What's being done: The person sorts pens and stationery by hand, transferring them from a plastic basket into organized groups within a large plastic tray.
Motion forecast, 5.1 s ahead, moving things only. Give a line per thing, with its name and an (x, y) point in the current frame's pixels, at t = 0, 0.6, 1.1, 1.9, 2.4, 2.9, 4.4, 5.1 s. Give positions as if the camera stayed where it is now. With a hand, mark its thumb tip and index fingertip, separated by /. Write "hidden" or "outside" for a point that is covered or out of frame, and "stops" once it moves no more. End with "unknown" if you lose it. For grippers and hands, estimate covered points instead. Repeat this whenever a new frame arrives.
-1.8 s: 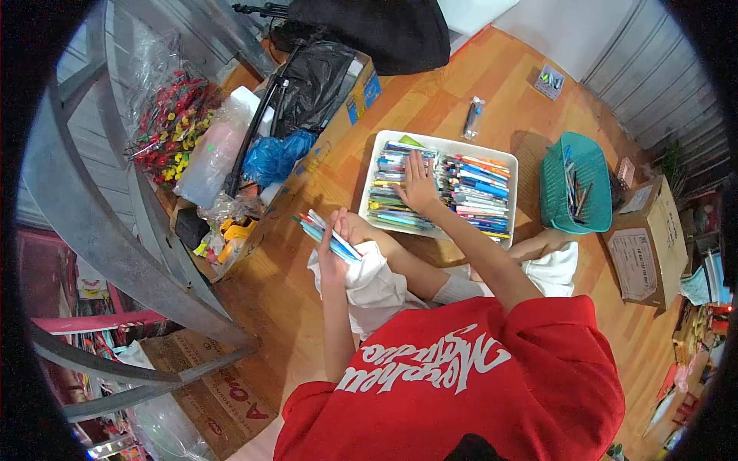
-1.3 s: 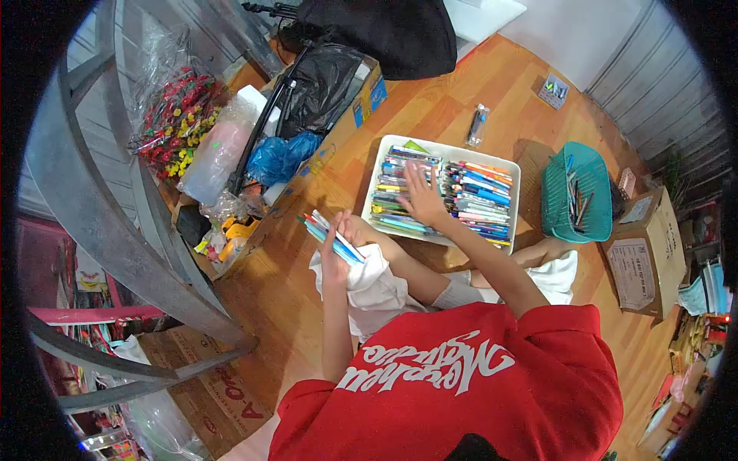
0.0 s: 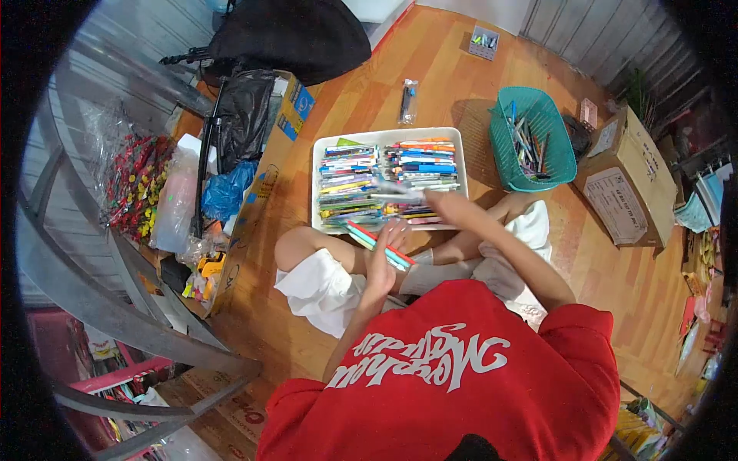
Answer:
bunch of teal, red and white pens: (379, 247) (341, 254) (340, 252) (345, 252) (347, 253) (403, 247) (357, 262) (356, 261)
left hand: (385, 228)/(394, 221) (357, 246)/(368, 240) (357, 245)/(370, 239) (359, 244)/(370, 237) (356, 243)/(369, 238) (408, 235)/(423, 228) (357, 245)/(372, 239) (359, 245)/(373, 239)
right hand: (432, 205)/(431, 201) (450, 141)/(443, 130) (446, 142)/(441, 131) (446, 134)/(444, 128) (447, 143)/(443, 128) (425, 267)/(425, 267) (455, 203)/(453, 198) (451, 207)/(448, 203)

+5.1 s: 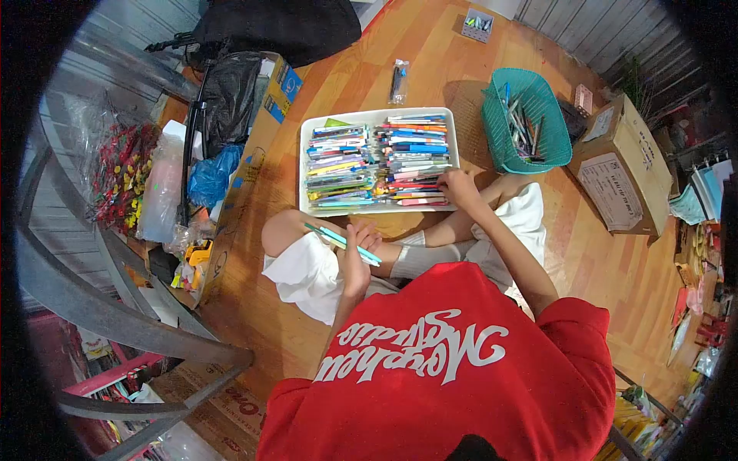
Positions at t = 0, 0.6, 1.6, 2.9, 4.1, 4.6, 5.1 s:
bunch of teal, red and white pens: (346, 244) (346, 244) (385, 231) hidden hidden hidden hidden
bunch of assorted colorful pens: hidden hidden hidden hidden hidden (506, 118) (535, 112)
left hand: (348, 227)/(363, 221) (348, 227)/(363, 221) (390, 217)/(408, 212) (418, 178)/(412, 160) (414, 181)/(394, 155) (356, 221)/(336, 206) (359, 219)/(351, 203)
right hand: (443, 188)/(440, 184) (445, 179)/(444, 175) (407, 246)/(405, 249) (445, 140)/(443, 132) (507, 120)/(517, 118) (499, 130)/(502, 127) (528, 110)/(530, 111)

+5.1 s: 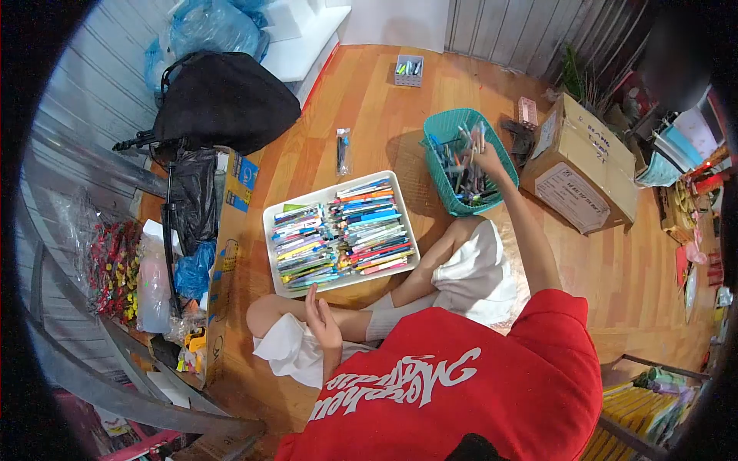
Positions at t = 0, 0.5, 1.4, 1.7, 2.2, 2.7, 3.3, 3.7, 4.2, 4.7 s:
bunch of assorted colorful pens: (473, 150) (506, 137) (476, 136) (470, 164) (501, 192) (570, 221) (402, 252) (378, 269) (361, 291) (321, 326)
clear plastic ruler: hidden hidden hidden hidden hidden hidden (440, 195) (423, 199) (345, 234) (283, 312)
left hand: (321, 300)/(313, 287) (330, 308)/(328, 294) (347, 300)/(353, 292) (414, 253)/(419, 246) (453, 247)/(454, 247) (483, 202)/(501, 207) (373, 270)/(387, 261) (358, 279)/(369, 271) (316, 290)/(340, 259) (296, 309)/(307, 316)
right hand: (465, 150)/(468, 150) (502, 124)/(500, 126) (475, 146)/(481, 131) (476, 169)/(473, 156) (510, 194)/(510, 180) (571, 205)/(564, 205) (376, 261)/(381, 245) (350, 286)/(356, 255) (360, 319)/(356, 305) (339, 313)/(337, 331)

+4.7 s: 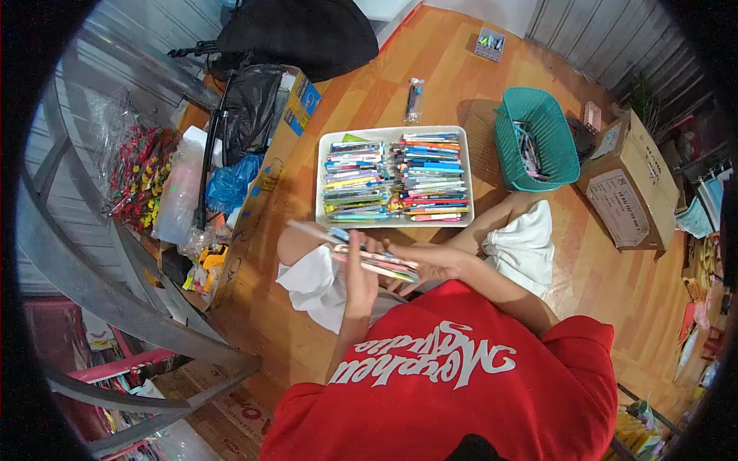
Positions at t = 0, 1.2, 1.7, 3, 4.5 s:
bunch of assorted colorful pens: (371, 257) (395, 251) (386, 270) (347, 215) (350, 215)
clear plastic ruler: (329, 236) (407, 215) (505, 160) (522, 142) (522, 142)
left hand: (351, 231)/(360, 242) (414, 250)/(400, 265) (410, 264)/(396, 269) (337, 197)/(342, 194) (337, 199)/(337, 198)
right hand: (395, 246)/(384, 267) (406, 198)/(399, 174) (552, 133)/(548, 127) (359, 211)/(362, 214) (368, 192)/(365, 185)

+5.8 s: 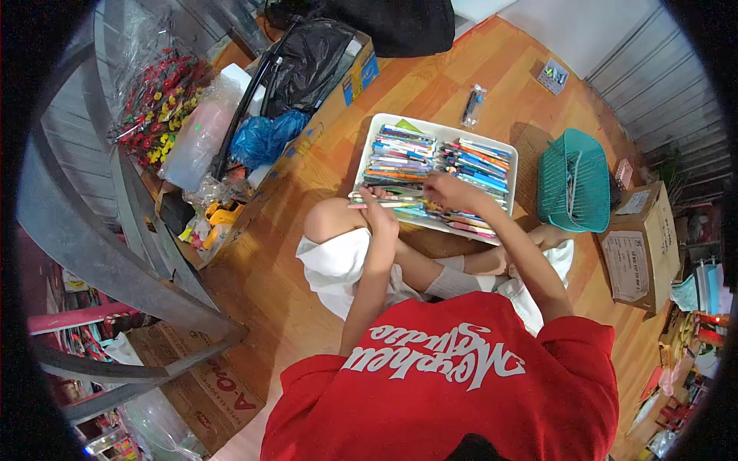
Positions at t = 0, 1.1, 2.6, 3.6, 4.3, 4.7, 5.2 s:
bunch of assorted colorful pens: (384, 203) (387, 204) (395, 194) (400, 195) (399, 196) (397, 191) hidden
left hand: (360, 186)/(370, 192) (362, 188)/(374, 192) (368, 186)/(382, 177) (384, 181)/(396, 172) (374, 182)/(390, 172) (373, 181)/(391, 169) (315, 218)/(306, 197)
right hand: (426, 193)/(427, 188) (419, 208)/(416, 201) (423, 157)/(423, 158) (400, 148)/(401, 140) (422, 148)/(425, 145) (412, 183)/(409, 175) (408, 209)/(407, 201)

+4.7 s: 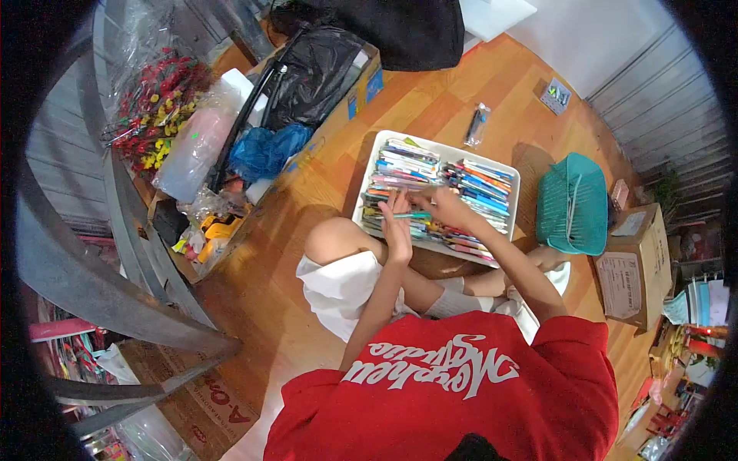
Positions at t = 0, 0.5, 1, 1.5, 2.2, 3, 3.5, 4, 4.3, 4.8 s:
bunch of blue and pink pens: hidden hidden hidden hidden (560, 221) (612, 226) (587, 255) (529, 251) (513, 262) (467, 300)
left hand: (379, 204)/(396, 191) (323, 246)/(312, 221) (411, 243)/(406, 228) (412, 237)/(406, 221) (411, 239)/(406, 223) (417, 240)/(413, 229) (498, 250)/(526, 254) (474, 256)/(494, 252) (471, 267)/(491, 258) (486, 334)/(502, 280)
right hand: (417, 206)/(414, 197) (411, 232)/(411, 223) (515, 229)/(513, 221) (567, 228)/(571, 220) (551, 219)/(562, 213) (623, 207)/(618, 214) (573, 253)/(563, 256) (516, 272)/(519, 267) (493, 291)/(495, 287) (475, 327)/(470, 316)

